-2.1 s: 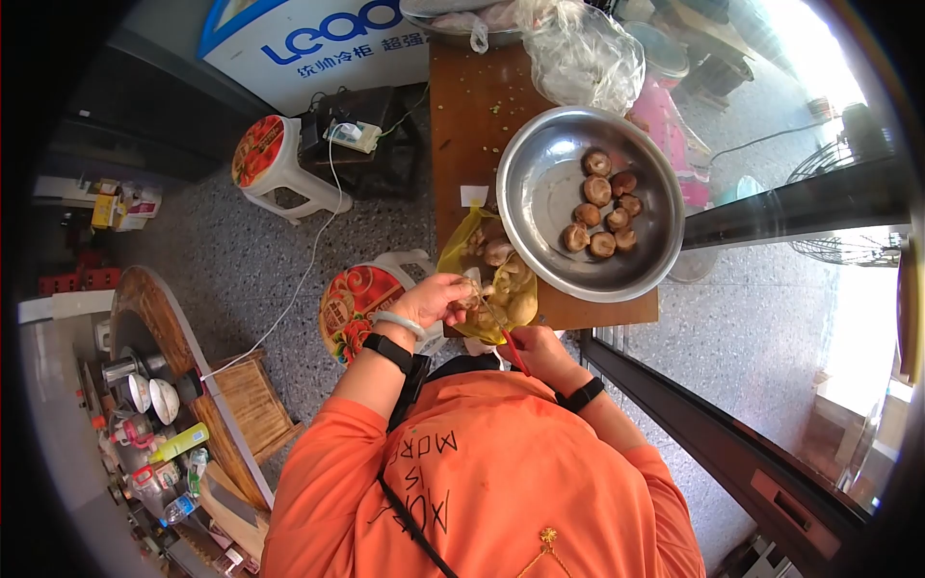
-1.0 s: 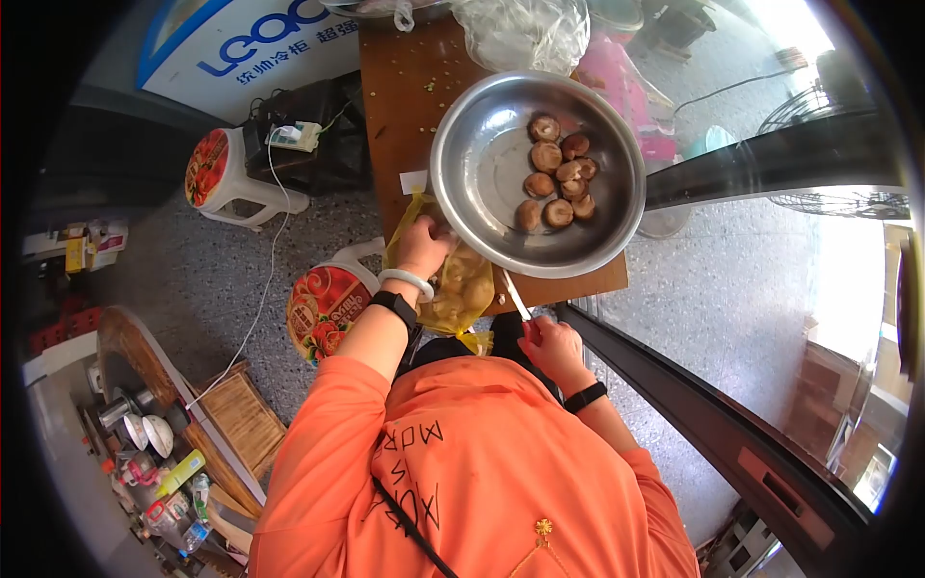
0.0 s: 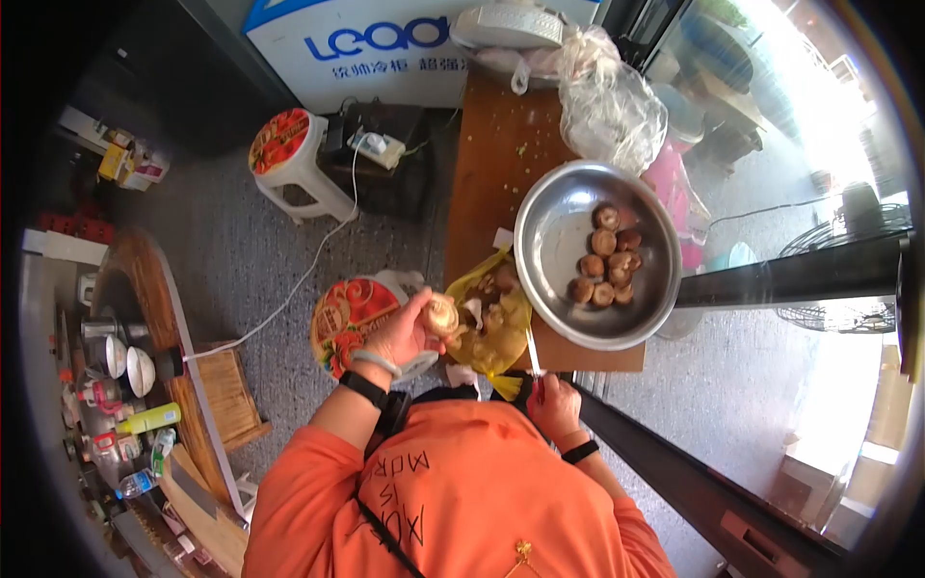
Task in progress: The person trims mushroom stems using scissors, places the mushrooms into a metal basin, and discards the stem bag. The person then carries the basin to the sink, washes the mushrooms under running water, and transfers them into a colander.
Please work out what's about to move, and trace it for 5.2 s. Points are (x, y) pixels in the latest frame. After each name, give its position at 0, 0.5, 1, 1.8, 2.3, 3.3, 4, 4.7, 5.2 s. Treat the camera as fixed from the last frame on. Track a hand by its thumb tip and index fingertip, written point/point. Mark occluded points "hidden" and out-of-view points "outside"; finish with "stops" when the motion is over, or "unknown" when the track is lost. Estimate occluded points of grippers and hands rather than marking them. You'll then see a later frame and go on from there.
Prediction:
red-handled scissors: (536, 370) (562, 388) (504, 333) (498, 360) (499, 362) (547, 376) (522, 360) (509, 354) (502, 360)
brown shiitake mushroom: (439, 314) (457, 325) (454, 317) (473, 325) (482, 328) (618, 301) stops
brown shiitake mushroom: hidden hidden hidden hidden hidden hidden (486, 301) (485, 325) (474, 327)
left hand: (425, 289)/(451, 302) (446, 290)/(470, 311) (441, 280)/(467, 314) (466, 290)/(481, 323) (481, 296)/(482, 333) (524, 275)/(516, 261) (482, 313)/(476, 298) (471, 333)/(480, 317) (463, 328)/(468, 317)
right hand: (537, 383)/(544, 383) (560, 400)/(568, 404) (499, 346)/(510, 339) (493, 370)/(507, 376) (489, 375)/(501, 379) (539, 388)/(542, 391) (516, 366)/(527, 367) (499, 374)/(515, 359) (496, 368)/(508, 370)

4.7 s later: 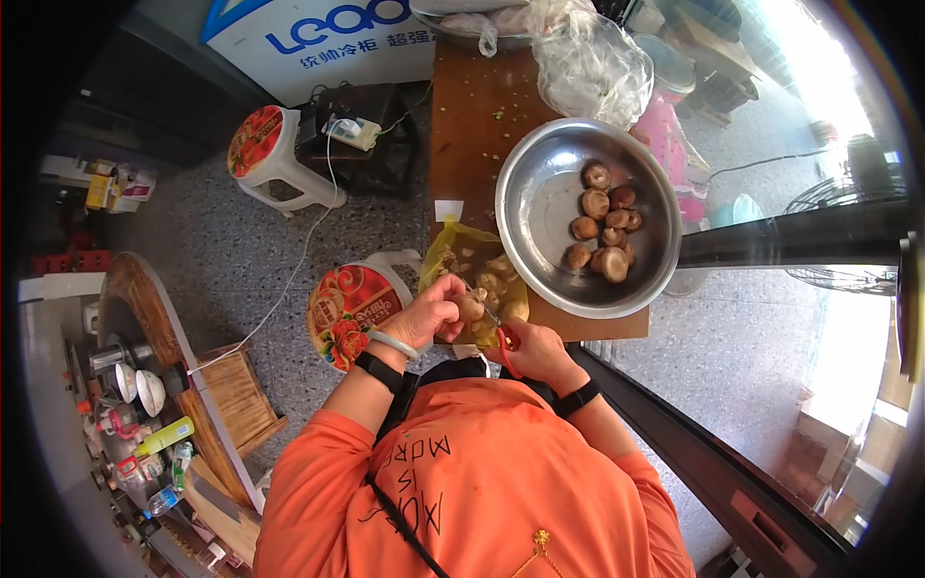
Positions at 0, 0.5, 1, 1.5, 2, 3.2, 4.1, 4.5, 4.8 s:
red-handled scissors: (500, 332) (495, 338) (513, 339) (514, 338) (506, 333) (523, 351) (524, 333) (522, 339) (496, 331)
brown shiitake mushroom: (471, 305) (461, 307) (470, 263) (599, 231) stops
brown shiitake mushroom: hidden hidden hidden hidden (470, 291) (639, 239) stops
brown shiitake mushroom: hidden hidden hidden hidden hidden hidden (459, 268) (461, 265) (466, 293)
left hand: (457, 315)/(465, 297) (450, 309)/(454, 297) (456, 270)/(465, 254) (460, 296)/(456, 280) (467, 291)/(474, 272) (484, 272)/(477, 269) (465, 256)/(453, 271) (466, 279)/(461, 271) (466, 302)/(471, 299)
right hand: (491, 354)/(508, 337) (489, 347)/(503, 348) (502, 351)/(516, 353) (507, 353)/(519, 352) (499, 354)/(512, 344) (511, 353)/(519, 355) (519, 352)/(530, 353) (515, 361)/(530, 352) (488, 353)/(506, 343)

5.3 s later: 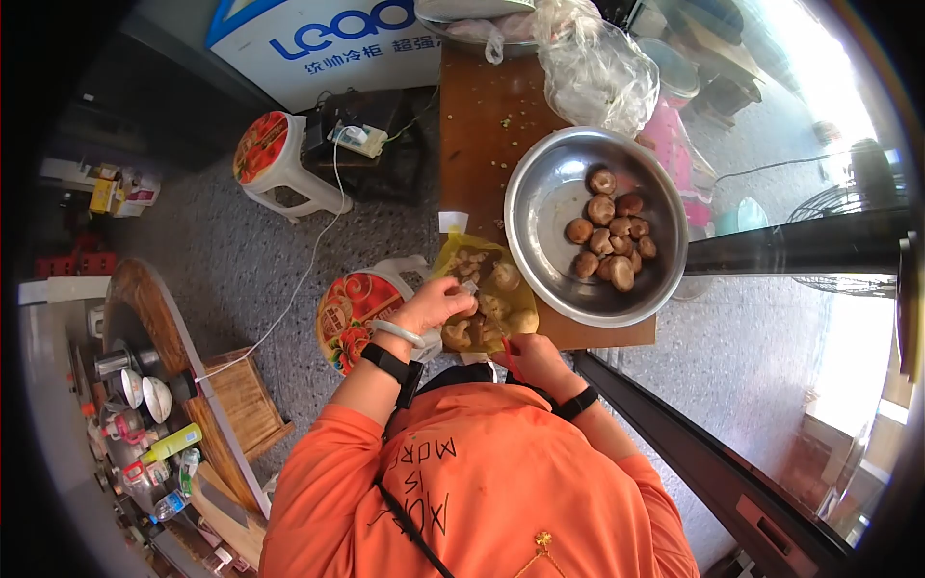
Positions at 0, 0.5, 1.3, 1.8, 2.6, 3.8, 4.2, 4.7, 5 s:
red-handled scissors: (504, 342) (538, 346) (505, 345) (501, 347) (532, 345) (509, 355) (518, 354) stops
brown shiitake mushroom: (468, 305) (570, 206) stops
brown shiitake mushroom: hidden hidden (479, 311) (470, 320) (616, 254) stops
brown shiitake mushroom: hidden hidden hidden hidden (501, 309) (477, 333) (482, 313) (652, 221) (652, 221)
left hand: (480, 302)/(477, 302) (507, 272)/(499, 268) (476, 307)/(478, 306) (477, 306)/(475, 313) (493, 314)/(498, 302) (483, 317)/(482, 334) (493, 300)/(486, 322) (468, 326)/(461, 322) (472, 308)/(467, 299)
right hand: (495, 357)/(511, 359) (527, 352)/(538, 359) (497, 367)/(511, 351) (492, 363)/(508, 363) (520, 355)/(533, 362) (500, 373)/(517, 363) (505, 364)/(519, 363) (516, 364)/(533, 368) (512, 366)/(528, 365)

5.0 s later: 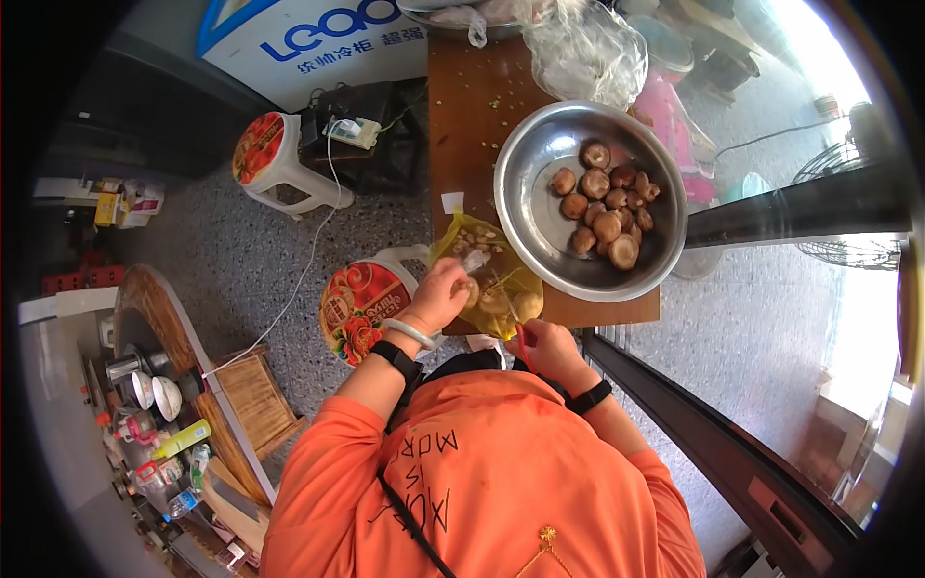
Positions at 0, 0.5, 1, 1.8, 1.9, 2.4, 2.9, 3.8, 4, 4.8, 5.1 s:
brown shiitake mushroom: (467, 290) (484, 286) (471, 285) (498, 277) (565, 255) (646, 241) stops
brown shiitake mushroom: hidden hidden hidden hidden hidden (476, 262) (475, 279) (658, 212) stops
brown shiitake mushroom: hidden hidden hidden hidden hidden hidden hidden (493, 287) (487, 281) (480, 306) (479, 310)
left hand: (466, 287)/(461, 279) (477, 292)/(470, 285) (472, 294)/(464, 263) (498, 285)/(490, 279) (507, 265)/(503, 257) (473, 266)/(470, 267) (481, 285)/(471, 284) (490, 281)/(477, 278) (487, 268)/(477, 270) (481, 301)/(473, 249) (480, 306)/(470, 256)

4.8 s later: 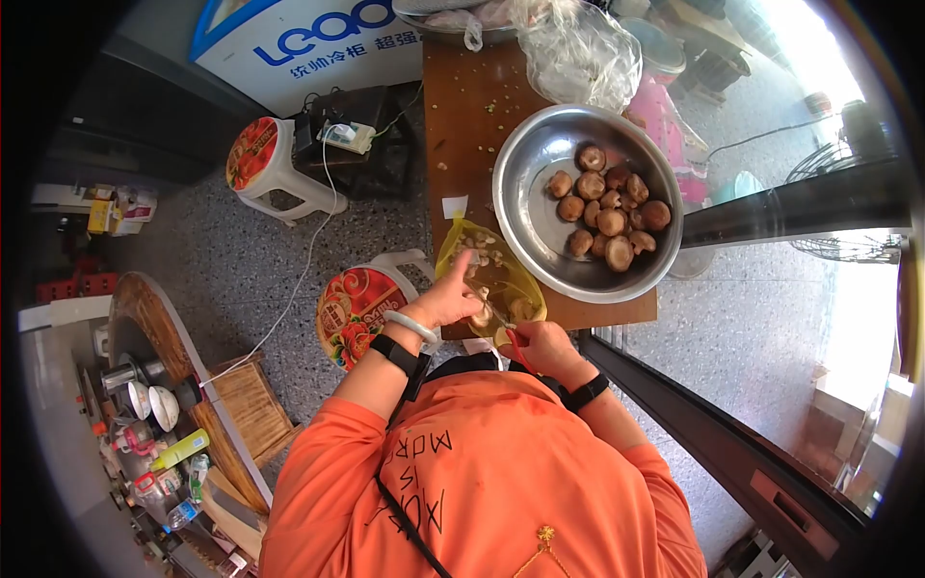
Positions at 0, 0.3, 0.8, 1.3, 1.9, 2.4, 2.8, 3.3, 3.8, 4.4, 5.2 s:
red-handled scissors: (507, 331) (508, 337) (510, 338) (513, 341) (540, 343) (550, 343) (540, 332) (540, 334) (534, 341) (504, 338) (512, 335)
brown shiitake mushroom: (480, 309) (479, 313) (480, 315) (484, 316) (546, 259) (571, 159) stops
brown shiitake mushroom: hidden hidden hidden hidden hidden hidden hidden (509, 317) (462, 285) (478, 306) (483, 307)
left hand: (482, 305)/(472, 253) (480, 310)/(469, 260) (481, 310)/(471, 260) (486, 309)/(475, 257) (522, 258)/(514, 228) (501, 323)/(499, 319) (506, 317)/(502, 306) (507, 316)/(513, 301) (458, 279)/(458, 270) (481, 301)/(472, 294) (489, 303)/(481, 291)
right hand: (503, 349)/(520, 344) (503, 358)/(520, 355) (501, 355)/(520, 356) (502, 357)/(519, 359) (526, 354)/(536, 353) (538, 355)/(548, 358) (525, 335)/(526, 336) (523, 334)/(524, 328) (526, 360)/(539, 346) (491, 352)/(509, 350) (501, 345)/(517, 349)

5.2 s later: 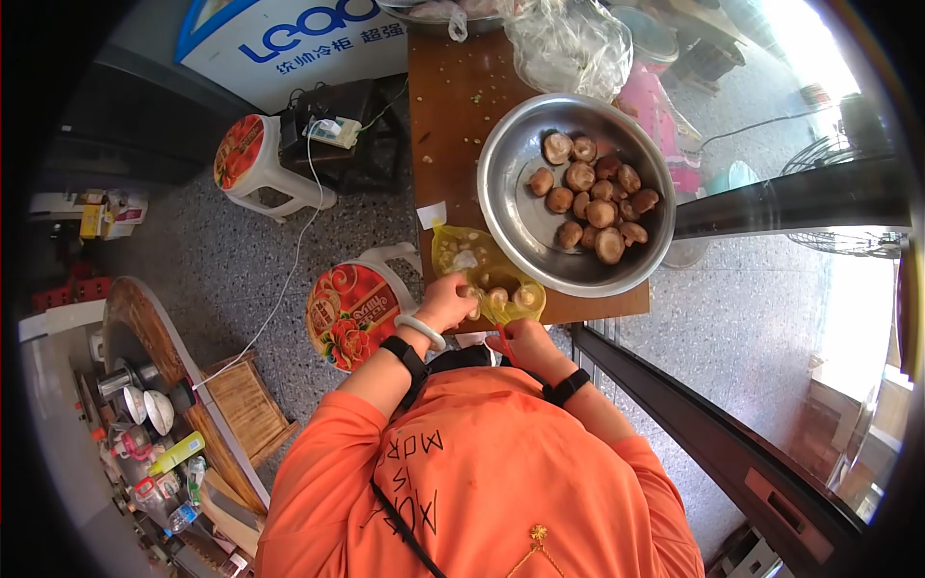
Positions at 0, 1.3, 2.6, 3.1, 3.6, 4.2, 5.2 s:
red-handled scissors: (500, 331) (508, 333) (552, 333) (532, 326) (520, 329) (514, 330) (548, 309)
brown shiitake mushroom: (471, 302) (625, 189) stops
brown shiitake mushroom: (496, 298) (482, 290) (625, 171) stops
brown shiitake mushroom: (525, 296) (525, 296) (523, 291) (510, 287) (502, 287) (491, 295) (473, 281)
left hand: (476, 298)/(468, 287) (479, 293)/(484, 280) (522, 287)/(517, 282) (502, 287)/(497, 270) (500, 295)/(492, 277) (489, 294)/(487, 290) (471, 299)/(475, 264)
right hand: (489, 341)/(506, 344) (497, 347)/(512, 339) (539, 348)/(553, 347) (524, 348)/(540, 335) (506, 347)/(524, 341) (509, 349)/(525, 346) (536, 316)/(559, 296)

